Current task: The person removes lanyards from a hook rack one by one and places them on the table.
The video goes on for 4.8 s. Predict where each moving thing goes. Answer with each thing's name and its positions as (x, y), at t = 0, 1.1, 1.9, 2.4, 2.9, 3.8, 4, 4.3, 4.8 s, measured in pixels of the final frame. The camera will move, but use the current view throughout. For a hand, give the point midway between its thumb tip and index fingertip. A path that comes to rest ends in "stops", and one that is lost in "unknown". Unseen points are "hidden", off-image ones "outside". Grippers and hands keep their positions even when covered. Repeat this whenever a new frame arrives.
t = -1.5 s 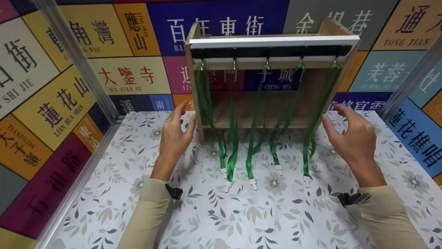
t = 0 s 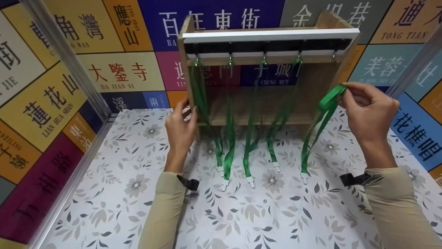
green lanyard with white clip: (319, 123) (322, 145) (313, 153) (313, 154) (317, 157) (311, 170) stops
green lanyard with white clip: (280, 119) (280, 119) (280, 119) (280, 119) (280, 119) (280, 119) (280, 119) (279, 115) (285, 108)
right hand: (349, 81) (332, 130) (321, 161) (319, 163) (317, 165) (294, 108) (289, 102) (284, 100) (291, 93)

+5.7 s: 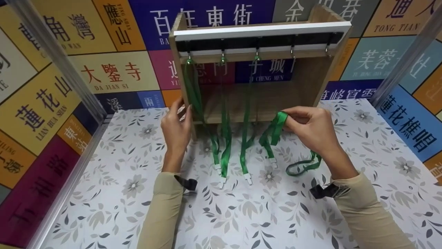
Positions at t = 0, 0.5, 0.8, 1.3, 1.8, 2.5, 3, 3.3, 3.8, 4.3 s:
green lanyard with white clip: (273, 133) (282, 140) (279, 145) stops
green lanyard with white clip: (247, 122) (247, 122) (247, 122) (247, 122) (247, 122) (247, 122) (248, 118) (250, 112) (250, 125) (248, 138)
right hand: (286, 111) (301, 121) (292, 130) (291, 135) (295, 130) (261, 103) (254, 93) (256, 89) (256, 112) (254, 121)

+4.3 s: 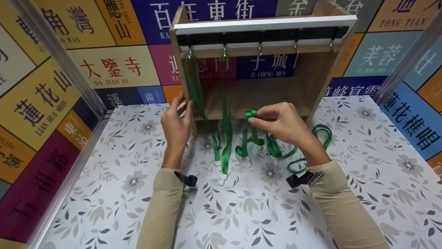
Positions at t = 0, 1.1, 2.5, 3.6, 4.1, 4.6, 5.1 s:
green lanyard with white clip: (249, 135) (263, 137) (250, 164) (247, 148) stops
right hand: (255, 118) (272, 98) (258, 180) (254, 164) (247, 148) (230, 94) (229, 83)

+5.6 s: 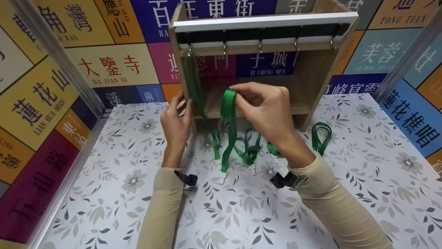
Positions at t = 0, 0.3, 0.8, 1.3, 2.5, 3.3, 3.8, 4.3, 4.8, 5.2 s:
green lanyard with white clip: (229, 124) (233, 145) (236, 187) (278, 182) (267, 184) (271, 192) (257, 187) stops
right hand: (237, 88) (237, 120) (238, 169) (296, 159) (263, 172) (260, 183) (233, 141) (209, 102) (200, 92) (199, 87)

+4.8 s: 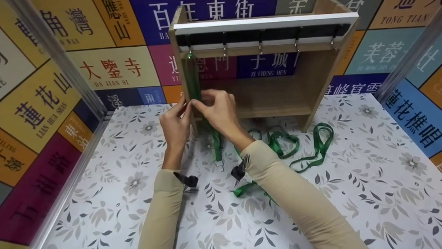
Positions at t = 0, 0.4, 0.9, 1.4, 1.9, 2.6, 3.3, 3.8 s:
green lanyard with white clip: (198, 107) (199, 108) (197, 104) (209, 138) (216, 134) (218, 141) (210, 166) (213, 159)
right hand: (200, 94) (200, 89) (203, 89) (211, 105) (215, 101) (218, 119) (219, 151) (224, 131)

